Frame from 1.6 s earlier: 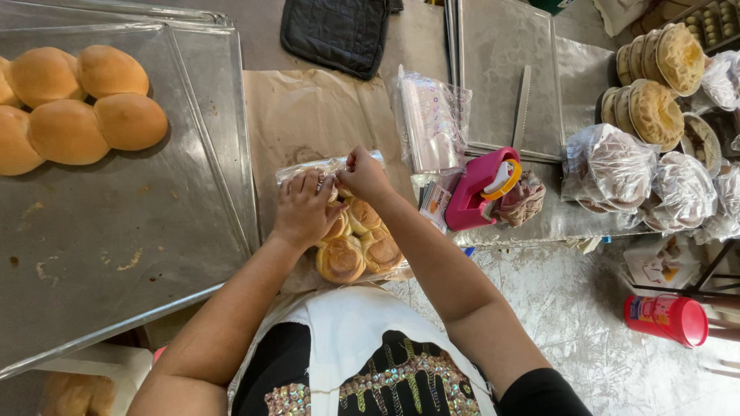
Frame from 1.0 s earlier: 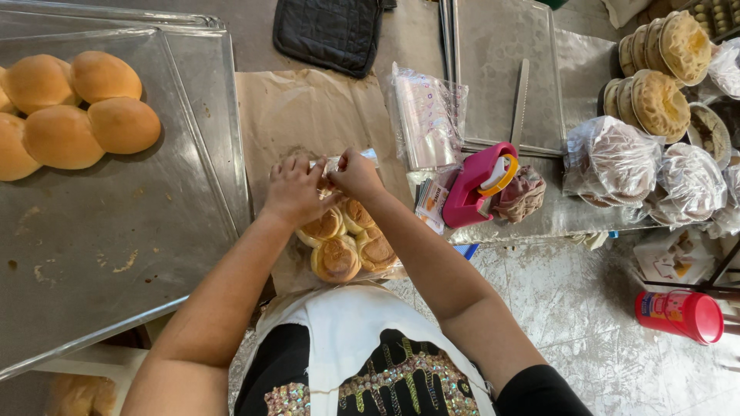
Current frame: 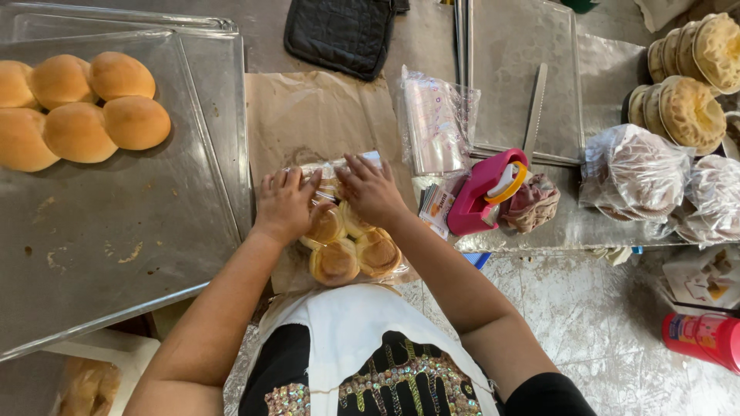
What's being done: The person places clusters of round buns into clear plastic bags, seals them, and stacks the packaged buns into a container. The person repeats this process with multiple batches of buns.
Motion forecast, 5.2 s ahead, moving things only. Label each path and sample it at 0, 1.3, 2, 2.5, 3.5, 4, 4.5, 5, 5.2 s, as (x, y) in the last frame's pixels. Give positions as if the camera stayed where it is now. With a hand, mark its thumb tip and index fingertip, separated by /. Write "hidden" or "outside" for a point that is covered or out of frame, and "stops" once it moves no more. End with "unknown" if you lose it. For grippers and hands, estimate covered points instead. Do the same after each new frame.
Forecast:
sealed bag of six buns: (342, 224) (232, 240) outside (33, 368) outside stops
cluster of six round buns: (73, 110) (73, 110) (73, 110) (73, 110) (73, 110) (43, 103) (38, 106) (13, 111) (12, 110)
left hand: (330, 204)/(319, 173) (196, 307)/(182, 242) outside (35, 396)/(31, 371) (65, 156)/(46, 159) (38, 137)/(33, 153) (25, 138)/(12, 153) (8, 155)/(8, 151) (9, 173)/outside
right hand: (341, 191)/(337, 167) (296, 252)/(293, 201) outside/(49, 410) (130, 381)/(119, 359) outside/(6, 30) outside/(19, 42) outside/(34, 50) outside outside

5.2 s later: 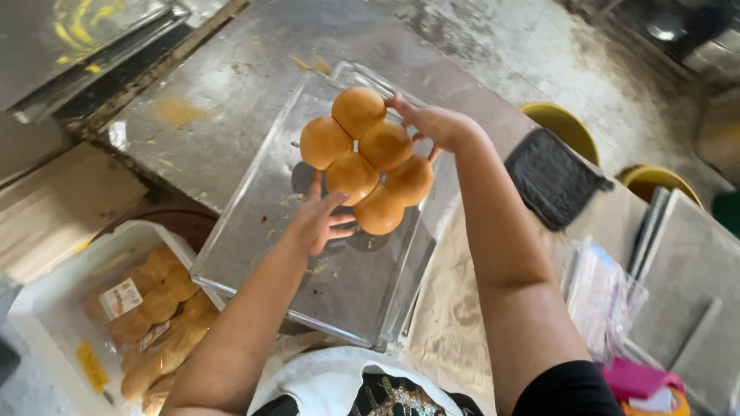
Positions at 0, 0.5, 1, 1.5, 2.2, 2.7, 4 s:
cluster of six round buns: (368, 161) (451, 294) (498, 300) (492, 287) (521, 298) stops
clear plastic bag: hidden hidden hidden hidden hidden (596, 285) (644, 280)
left hand: (343, 198)/(317, 170) (415, 301)/(413, 253) (546, 276)/(539, 259) (489, 269)/(476, 245) (551, 304)/(560, 296) (577, 328)/(572, 325) (691, 279)/(700, 275)
right hand: (392, 98)/(385, 103) (538, 292)/(502, 272) (541, 401)/(497, 352) (523, 350)/(523, 331) (544, 340)/(546, 323) (555, 396)/(551, 377) (587, 332)/(578, 332)

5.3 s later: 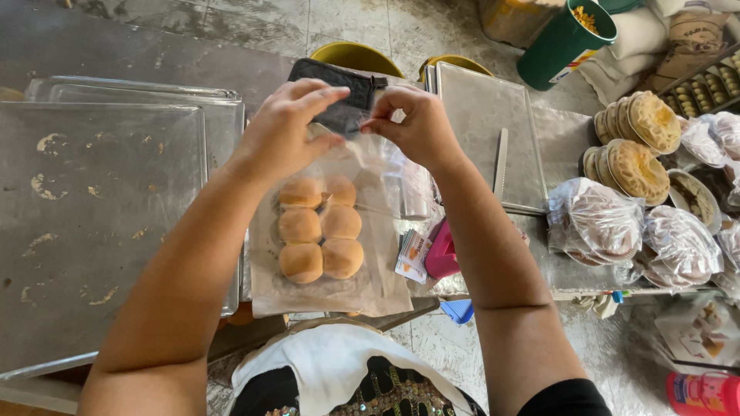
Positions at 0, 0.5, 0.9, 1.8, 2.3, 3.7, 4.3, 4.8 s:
cluster of six round buns: (320, 226) (320, 226) (320, 226) (320, 226) (320, 226) (320, 226) (324, 243) (328, 188)
clear plastic bag: (333, 173) (345, 84) (307, 169) (313, 169) (315, 166) (326, 249) (326, 240) (334, 146)
left hand: (338, 131)/(341, 102) (326, 68)/(313, 72) (295, 206)/(295, 199) (278, 208)/(277, 202) (275, 194)/(277, 191) (279, 292)/(281, 287) (273, 265)/(267, 263) (286, 62)/(282, 65)
right hand: (362, 130)/(379, 120) (404, 34)/(421, 42) (347, 212)/(351, 207) (360, 202)/(366, 199) (354, 191)/(359, 188) (368, 297)/(373, 293) (404, 269)/(406, 267) (449, 93)/(457, 87)

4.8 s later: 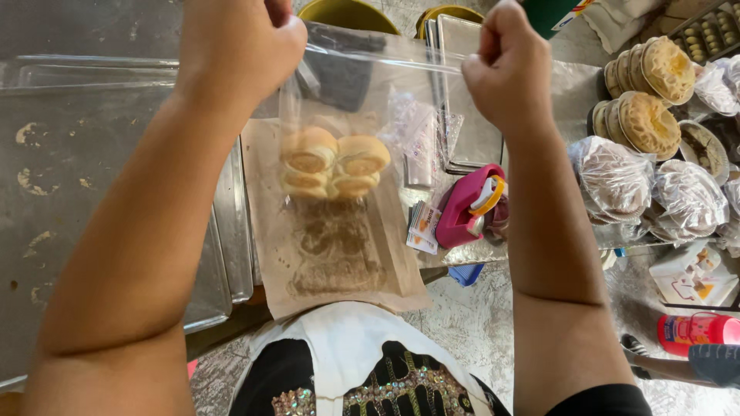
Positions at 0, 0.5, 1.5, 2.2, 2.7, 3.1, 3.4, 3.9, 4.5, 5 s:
cluster of six round buns: (334, 164) (329, 182) stops
clear plastic bag: (347, 121) (336, 198) (343, 204) (335, 212) (334, 210) (343, 213) (342, 212) (345, 209) (338, 211) (340, 216)
small printed paper label: hidden (425, 225) (433, 229) (380, 325) (370, 314) (359, 279) (366, 261) (351, 220) (340, 210) (340, 210)
left hand: (287, 20)/(284, 24) (321, 282)/(320, 274) (318, 309)/(326, 297) (333, 322)/(343, 304) (332, 312)/(353, 285) (357, 308)/(375, 285) (365, 311)/(381, 291) (365, 313)/(385, 293) (355, 310)/(372, 288) (339, 304)/(326, 296)
right hand: (478, 53)/(490, 46) (426, 250)/(429, 226) (440, 212)/(437, 206) (393, 313)/(394, 306) (383, 306)/(386, 297) (371, 289)/(369, 282) (374, 277)/(372, 268) (355, 254)/(359, 223) (352, 283)/(345, 272) (423, 279)/(420, 267)

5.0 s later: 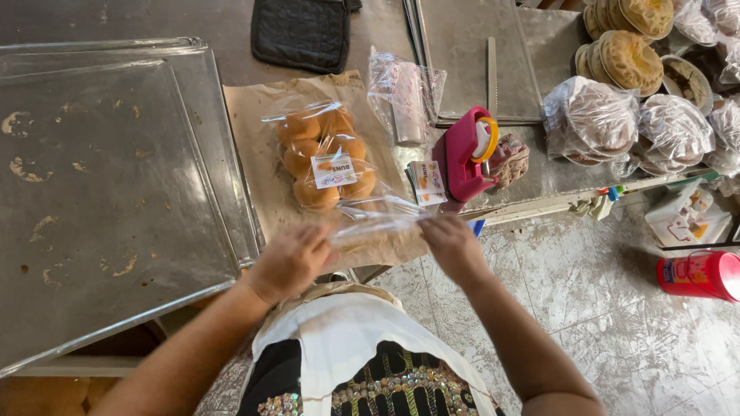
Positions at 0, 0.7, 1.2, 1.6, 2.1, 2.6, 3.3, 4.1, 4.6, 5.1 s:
cluster of six round buns: (325, 157) (350, 211) (335, 200) (337, 213) (336, 216) (340, 210) stops
clear plastic bag: (335, 173) (355, 159) (327, 176) (329, 190) (329, 186) (331, 187) (331, 187) (338, 203) (338, 206) (340, 210)
left hand: (340, 257)/(326, 250) (307, 8)/(290, 13) (323, 223)/(277, 203) (291, 198)/(264, 187) (291, 161)/(273, 157) (278, 155)/(265, 150) (278, 159)/(266, 152) (277, 178)/(278, 173) (289, 196)/(287, 186) (278, 161)/(284, 151)
right hand: (421, 232)/(418, 220) (436, 40)/(433, 30) (371, 214)/(384, 177) (375, 178)/(381, 155) (351, 158)/(357, 141) (367, 144)/(376, 129) (369, 151)/(375, 133) (379, 173)/(381, 168) (377, 181)/(376, 174) (381, 181)/(377, 176)

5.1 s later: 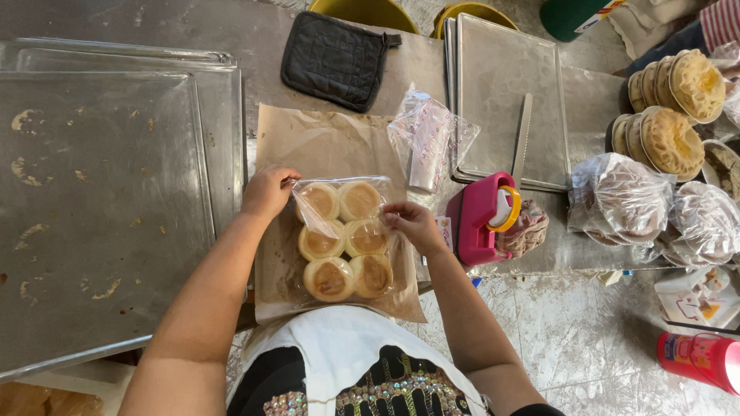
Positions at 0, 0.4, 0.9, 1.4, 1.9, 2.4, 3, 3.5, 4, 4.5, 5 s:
clear plastic bag: (345, 239) (344, 239) (347, 237) (346, 236) (344, 227) (343, 223) (342, 223) (342, 231) (342, 227) stops
left hand: (289, 181)/(296, 172) (285, 183)/(289, 178) (304, 208)/(290, 190) (291, 196)/(280, 178) (290, 157)/(288, 151) (286, 154)/(287, 151) (292, 165)/(282, 145) (283, 171)/(287, 168) (285, 168)/(289, 165) (288, 161)/(290, 155) (288, 164)/(288, 157)
right hand: (390, 215)/(386, 210) (394, 225)/(392, 215) (402, 199)/(400, 194) (398, 187)/(400, 175) (383, 158)/(383, 150) (382, 154)/(385, 147) (380, 162)/(384, 153) (386, 169)/(383, 165) (386, 166)/(379, 161) (391, 168)/(386, 152) (380, 160)/(384, 144)

